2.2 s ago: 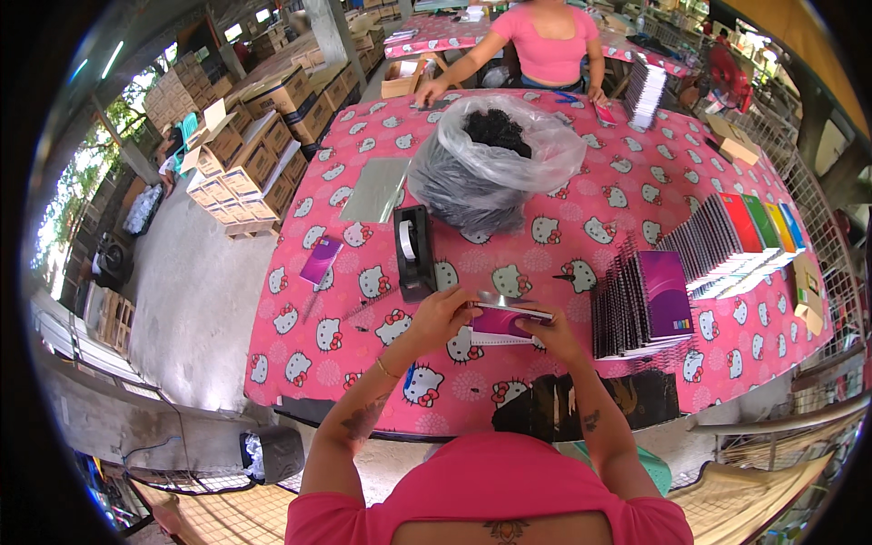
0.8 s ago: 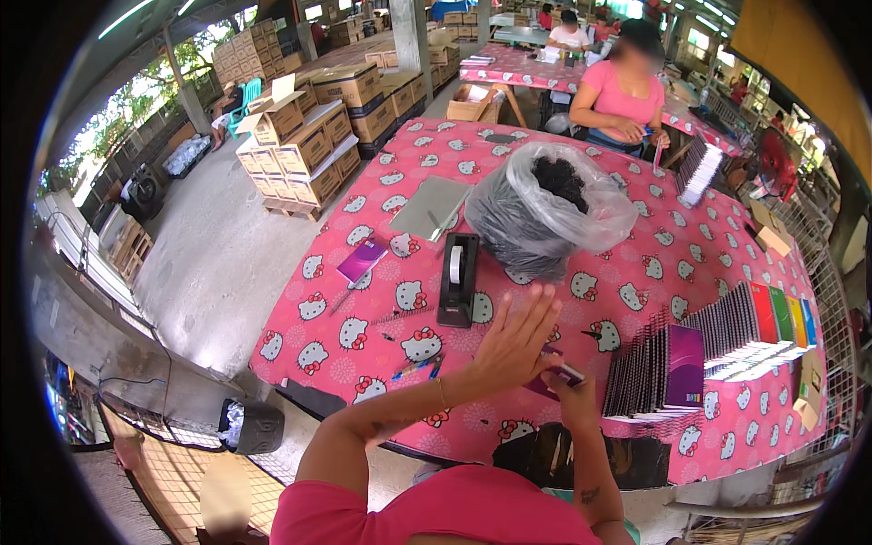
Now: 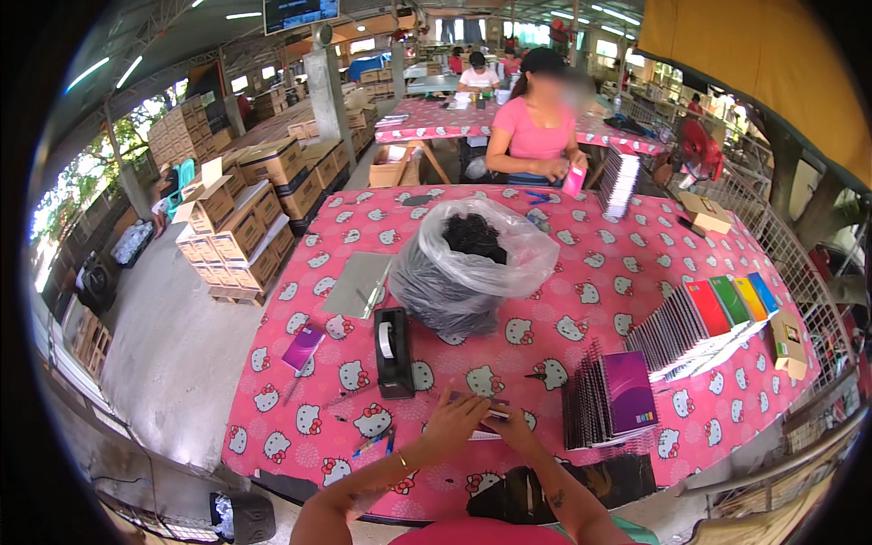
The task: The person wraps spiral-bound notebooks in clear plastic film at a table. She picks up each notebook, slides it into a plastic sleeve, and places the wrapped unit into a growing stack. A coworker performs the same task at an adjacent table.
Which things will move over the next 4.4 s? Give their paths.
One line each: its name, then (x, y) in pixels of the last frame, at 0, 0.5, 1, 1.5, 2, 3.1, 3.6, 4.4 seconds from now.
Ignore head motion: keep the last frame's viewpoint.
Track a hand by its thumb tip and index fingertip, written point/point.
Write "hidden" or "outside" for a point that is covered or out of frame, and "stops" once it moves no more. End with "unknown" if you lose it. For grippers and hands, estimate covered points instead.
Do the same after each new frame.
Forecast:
purple notebook: (488, 410) (487, 406) (486, 408) (492, 416) (506, 419) (633, 386) stops
left hand: (481, 429)/(485, 400) (495, 437)/(490, 399) (490, 419)/(493, 400) (491, 415)/(494, 407) (494, 413)/(503, 401) (466, 436)/(480, 422) (469, 436)/(480, 423) (472, 412)/(478, 405)
right hand: (482, 420)/(479, 407) (484, 419)/(480, 402) (481, 417)/(479, 407) (507, 414)/(506, 406) (515, 420)/(529, 405) (506, 452)/(514, 420) (493, 441)/(503, 408) (499, 427)/(516, 401)

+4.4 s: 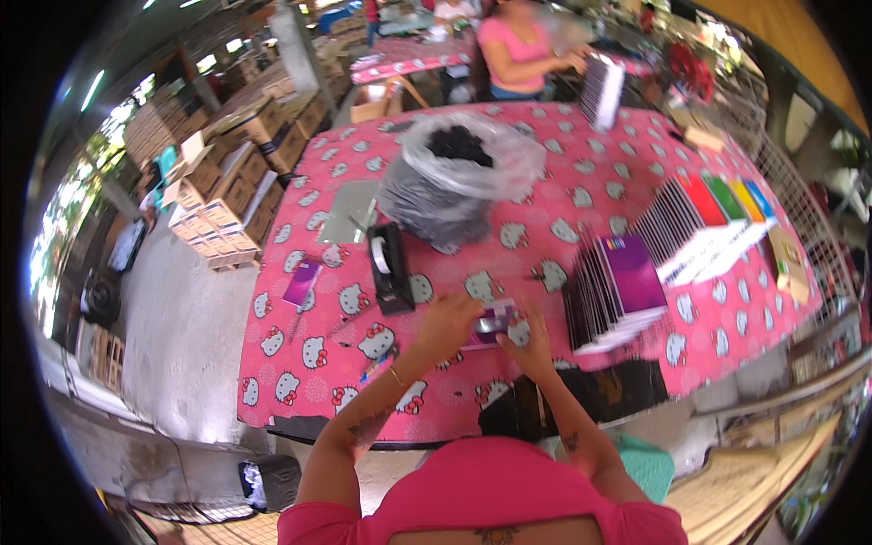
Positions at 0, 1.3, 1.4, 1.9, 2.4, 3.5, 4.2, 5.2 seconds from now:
purple notebook: (488, 323) (483, 319) (484, 319) (485, 318) (485, 317) (501, 324) (505, 319) (517, 325)
thin black spiral coil: (347, 322) (425, 307) (429, 308) (438, 324) (445, 315) hidden hidden hidden
left hand: (476, 318)/(481, 310) (425, 303)/(425, 293) (433, 311)/(432, 301) (445, 329)/(443, 319) (451, 328)/(450, 317) (486, 348)/(473, 301) (508, 332)/(495, 274) (516, 327)/(522, 312)
right hand: (505, 334)/(520, 304) (493, 334)/(488, 323) (494, 333)/(490, 321) (494, 333)/(490, 321) (494, 335)/(490, 321) (495, 329)/(492, 310) (498, 327)/(496, 289) (529, 332)/(529, 298)

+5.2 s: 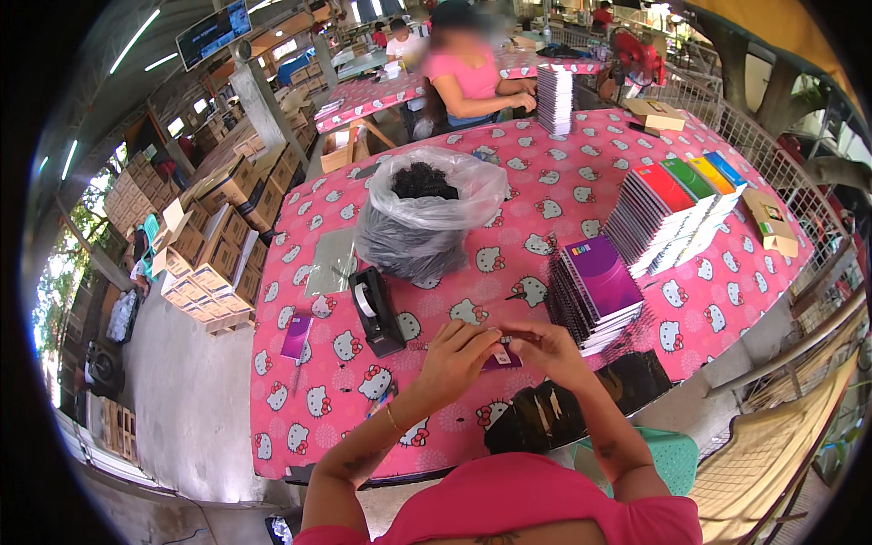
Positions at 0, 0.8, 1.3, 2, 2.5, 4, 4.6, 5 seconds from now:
purple notebook: (496, 346) (575, 241) (603, 277) stops
purple notebook: (457, 363) (457, 363) (457, 363) (467, 345) stops
thin black spiral coil: (294, 380) (294, 380) (294, 380) (294, 380) (309, 366) (425, 352) (431, 350) hidden
left hand: (495, 348)/(497, 333) (569, 293)/(585, 275) (530, 331)/(536, 316) (413, 346)/(412, 329) (324, 365)/(318, 358) (429, 355)/(429, 349) (442, 363)/(436, 347) (453, 359)/(429, 319)
right hand: (509, 350)/(503, 318) (608, 319)/(639, 273) (625, 341)/(657, 297) (493, 360)/(493, 347) (495, 357)/(497, 341) (485, 359)/(481, 347) (481, 366)/(475, 353) (472, 354)/(470, 341)

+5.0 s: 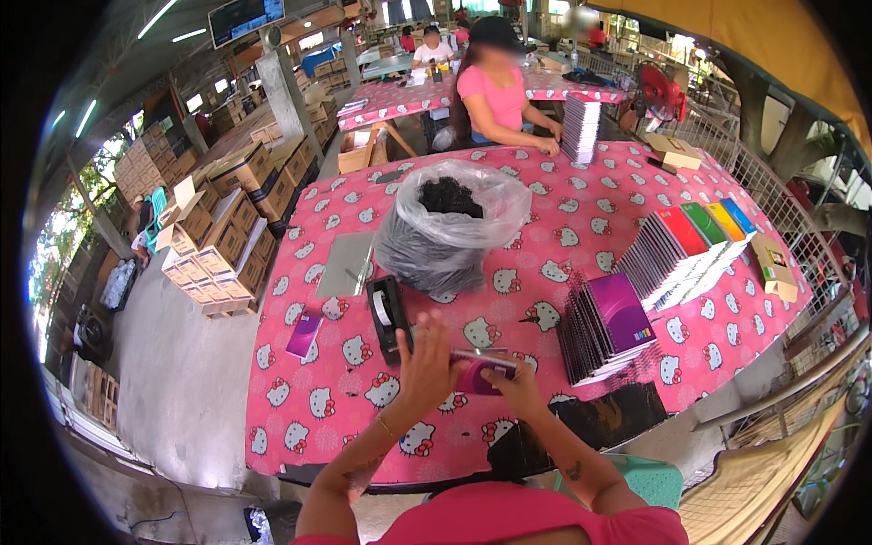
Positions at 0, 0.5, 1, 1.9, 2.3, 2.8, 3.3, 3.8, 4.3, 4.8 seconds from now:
purple notebook: (482, 368) (496, 375) (502, 373) (491, 374) (502, 406) (514, 402) (628, 308) stops
purple notebook: (473, 386) (473, 386) (473, 386) (473, 386) (473, 386) (473, 386) (473, 386) (476, 369) stops
left hand: (467, 375)/(448, 335) (482, 378)/(464, 330) (504, 378)/(486, 327) (498, 382)/(498, 372) (498, 405)/(501, 396) (508, 403)/(511, 393) (624, 282)/(629, 263) (479, 395)/(485, 380) (483, 378)/(488, 360) (332, 316)/(332, 305)
right hand: (486, 372)/(484, 359) (491, 377)/(486, 363) (493, 379)/(491, 348) (489, 389)/(503, 340) (513, 403)/(507, 392) (521, 397)/(530, 382) (642, 310)/(650, 279) (546, 401)/(551, 372) (504, 371)/(504, 358) (506, 382)/(504, 368)

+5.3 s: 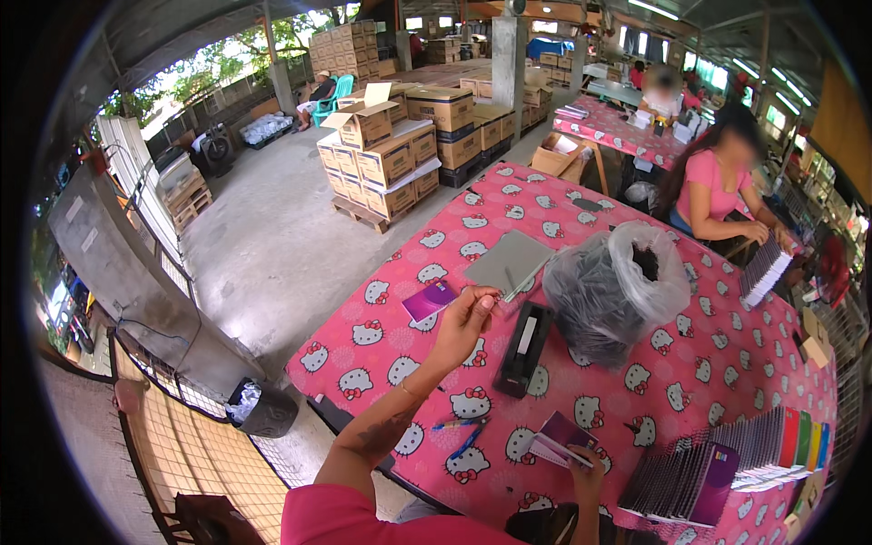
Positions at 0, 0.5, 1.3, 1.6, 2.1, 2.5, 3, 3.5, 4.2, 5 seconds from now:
purple notebook: (565, 439) (565, 437) (568, 441) (569, 442) (573, 440) (577, 442) (582, 450) (589, 471) (592, 499) (536, 490)
left hand: (486, 298)/(497, 293) (537, 431)/(537, 413) (544, 432)/(543, 423) (539, 427)/(538, 420) (541, 430)/(543, 419) (547, 427)/(551, 415) (550, 433)/(556, 418) (557, 468)/(572, 428) (578, 489)/(604, 448) (562, 518)/(589, 477)
right hand: (570, 462)/(572, 451) (572, 457)/(580, 443) (577, 451)/(582, 440) (572, 453)/(577, 442) (564, 452)/(567, 441) (569, 451)/(573, 440) (568, 461)/(575, 450) (579, 469)/(584, 457) (574, 474)/(578, 466) (563, 485)/(568, 470)

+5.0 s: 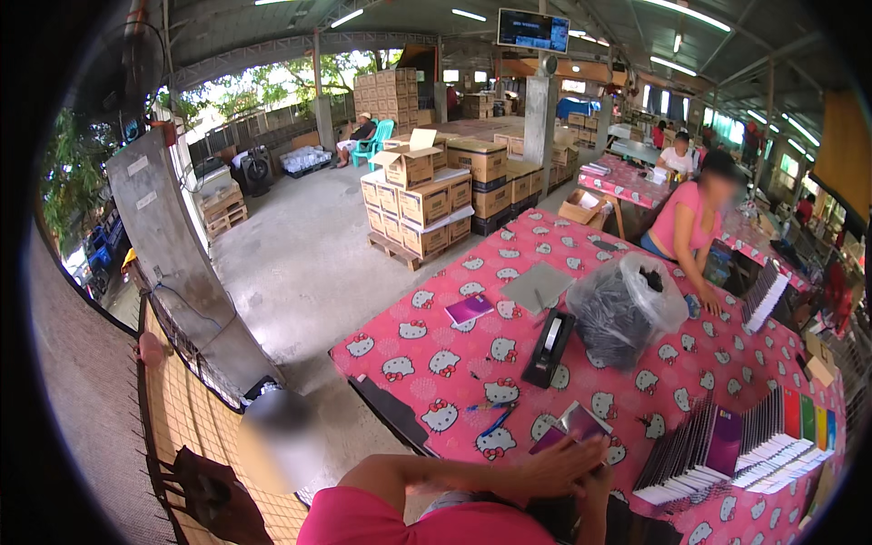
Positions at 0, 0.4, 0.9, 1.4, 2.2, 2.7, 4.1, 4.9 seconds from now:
purple notebook: (561, 443) (563, 467) (567, 472) (567, 476) (589, 472) (723, 431) stops
purple notebook: (586, 421) (586, 421) (586, 421) (586, 421) (586, 421) (586, 421) (537, 456) (547, 464)
left hand: (580, 494)/(605, 449) (557, 470)/(571, 461) (568, 468)/(575, 460) (567, 473)/(575, 465) (574, 470)/(593, 463) (692, 437)/(711, 440) (517, 456)/(532, 440) (528, 305)/(530, 299)
right hand: (582, 458)/(585, 446) (556, 470)/(558, 462) (572, 478)/(582, 466) (574, 482)/(579, 473) (593, 477)/(605, 472) (704, 470)/(736, 454) (536, 463)/(551, 447) (548, 472)/(559, 469)

